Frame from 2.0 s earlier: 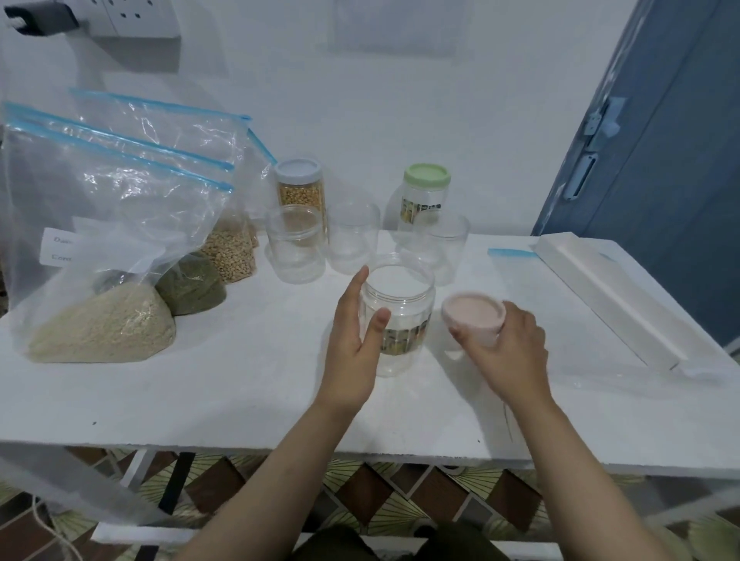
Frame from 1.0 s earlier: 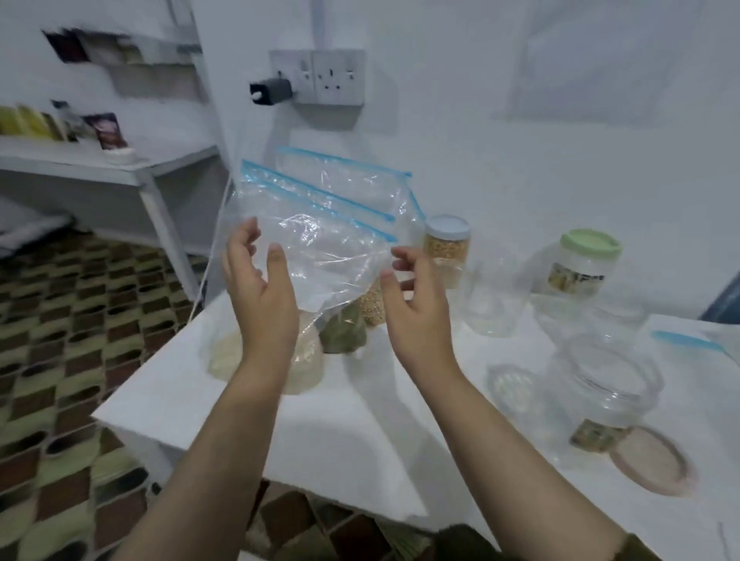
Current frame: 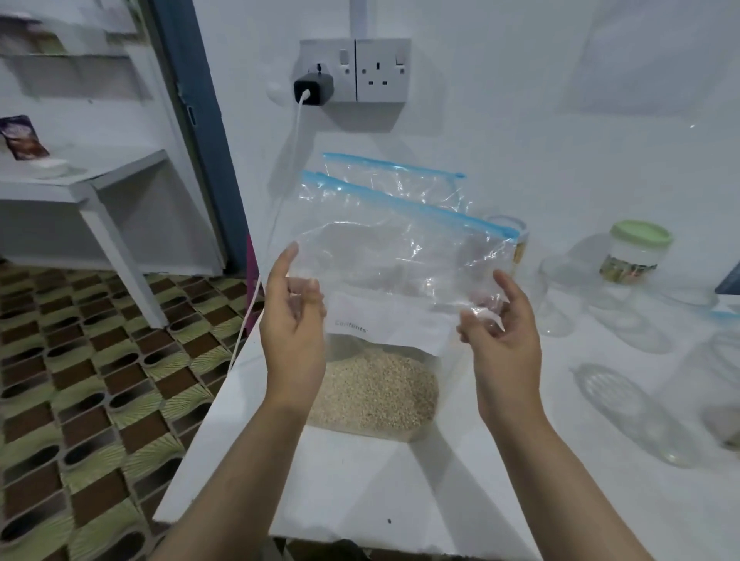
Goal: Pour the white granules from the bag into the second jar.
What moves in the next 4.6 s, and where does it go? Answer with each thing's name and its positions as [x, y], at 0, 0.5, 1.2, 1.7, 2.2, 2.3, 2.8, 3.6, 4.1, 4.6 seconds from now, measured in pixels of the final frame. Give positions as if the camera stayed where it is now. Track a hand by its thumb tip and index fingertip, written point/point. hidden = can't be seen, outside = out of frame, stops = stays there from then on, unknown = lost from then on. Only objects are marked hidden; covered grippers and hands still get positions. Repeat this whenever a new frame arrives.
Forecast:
zip bag of white granules: [391, 317] [551, 355] [605, 378] [667, 396] [660, 395] [656, 393] [668, 389] [625, 393] [663, 402] [621, 384]
left hand: [314, 279]/[298, 243] [465, 309]/[462, 271] [548, 350]/[530, 291] outside outside outside [583, 245]/[590, 232] [496, 253]/[508, 244] [575, 249]/[605, 243] [534, 385]/[537, 336]
right hand: [467, 314]/[496, 271] [645, 328]/[677, 280] [702, 289]/[697, 259] outside outside outside outside outside [669, 308]/[654, 255] [638, 257]/[613, 217]

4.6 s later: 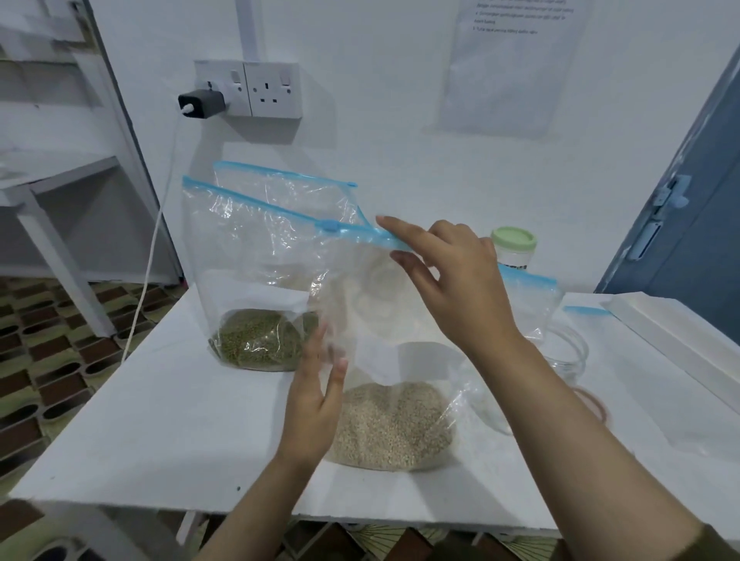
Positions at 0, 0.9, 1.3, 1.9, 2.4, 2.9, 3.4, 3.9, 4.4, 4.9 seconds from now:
zip bag of white granules: [405, 353] [348, 348] [360, 353] [361, 356] [364, 357] [371, 362] [404, 300] [437, 244] [437, 218] [453, 221]
left hand: [349, 359]/[335, 313] [261, 314]/[278, 273] [259, 304]/[276, 271] [261, 304]/[224, 298] [258, 290]/[237, 288] [281, 306]/[245, 283] [306, 226]/[267, 198] [338, 150]/[301, 118] [344, 112]/[301, 79] [371, 109]/[332, 69]
right hand: [399, 247]/[385, 215] [440, 278]/[439, 260] [468, 287]/[463, 272] [452, 284]/[429, 241] [470, 287]/[449, 239] [453, 287]/[465, 250] [521, 224]/[527, 185] [577, 177]/[600, 133] [572, 152]/[598, 112] [585, 185]/[634, 142]

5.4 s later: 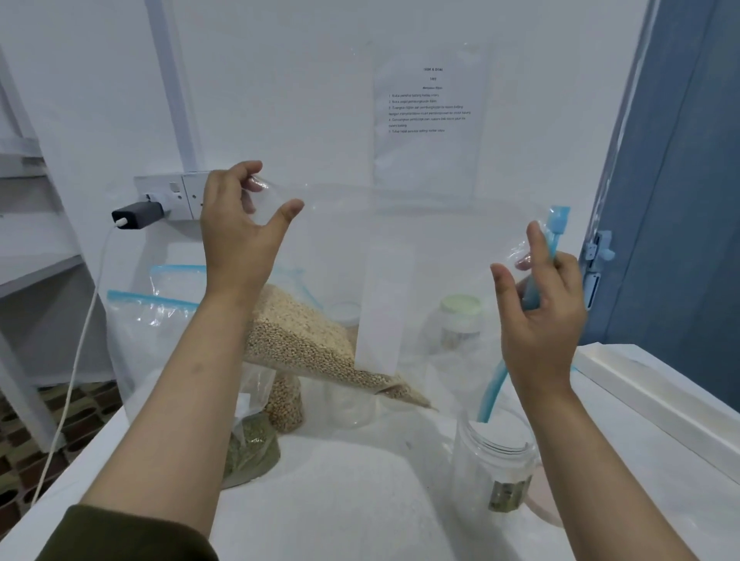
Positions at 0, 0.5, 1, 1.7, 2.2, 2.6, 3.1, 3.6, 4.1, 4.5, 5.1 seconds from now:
zip bag of white granules: [384, 303] [390, 302] [392, 303] [396, 301] [396, 296] [399, 295] [401, 295] [406, 294] stops
left hand: [299, 200]/[260, 165] [309, 185]/[268, 148] [314, 175]/[270, 140] [318, 176]/[275, 138] [318, 168]/[281, 131] [322, 165]/[284, 127] [328, 161]/[290, 122] [332, 159]/[294, 121] [336, 156]/[295, 115] stops
right hand: [502, 268]/[540, 229] [512, 263]/[551, 228] [513, 261]/[556, 226] [516, 266]/[560, 233] [521, 267]/[568, 235] [521, 266]/[577, 231] [522, 269]/[583, 232] [526, 271]/[588, 234] stops

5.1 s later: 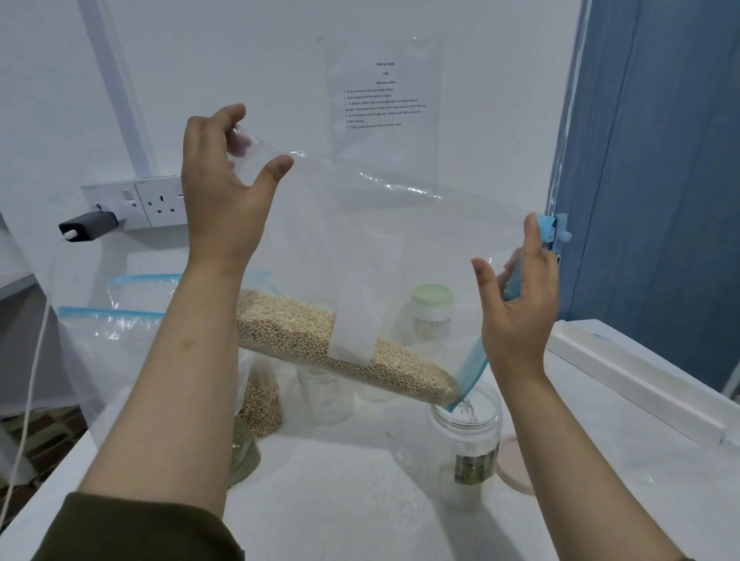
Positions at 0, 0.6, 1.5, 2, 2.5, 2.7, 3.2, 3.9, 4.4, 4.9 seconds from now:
left hand: [287, 154]/[241, 112] [290, 150]/[246, 107] [287, 151]/[243, 108] [289, 149]/[245, 106] [292, 148]/[247, 104] [292, 145]/[247, 101] [296, 145]/[251, 101] [298, 145]/[256, 101] [298, 146]/[258, 100] [303, 145]/[263, 98]
right hand: [481, 258]/[531, 220] [482, 255]/[530, 218] [483, 253]/[532, 216] [488, 257]/[537, 219] [490, 258]/[540, 221] stops

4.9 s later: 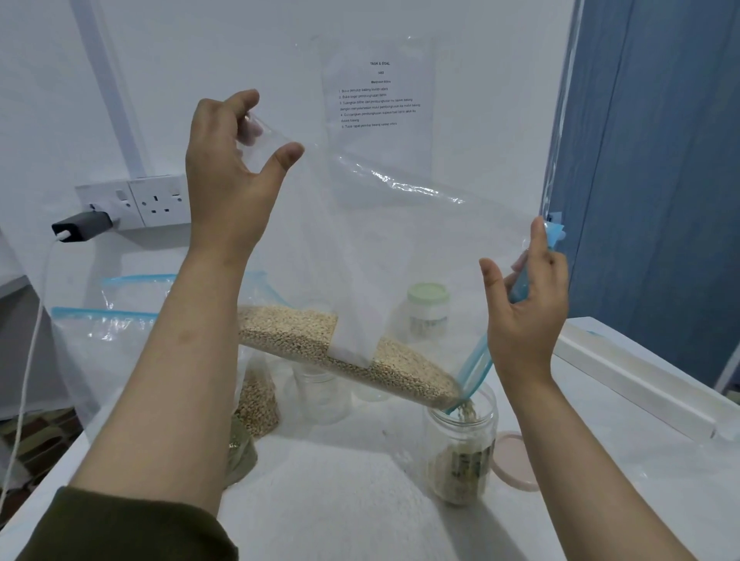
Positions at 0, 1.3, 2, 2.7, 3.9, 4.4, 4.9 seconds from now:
left hand: [298, 144]/[257, 97] [304, 143]/[261, 99] [303, 146]/[259, 101] [303, 148]/[260, 106] [309, 144]/[268, 101] stops
right hand: [489, 259]/[539, 221] [495, 262]/[548, 228] [495, 264]/[548, 229] [495, 264]/[547, 228] [497, 265]/[548, 230] stops

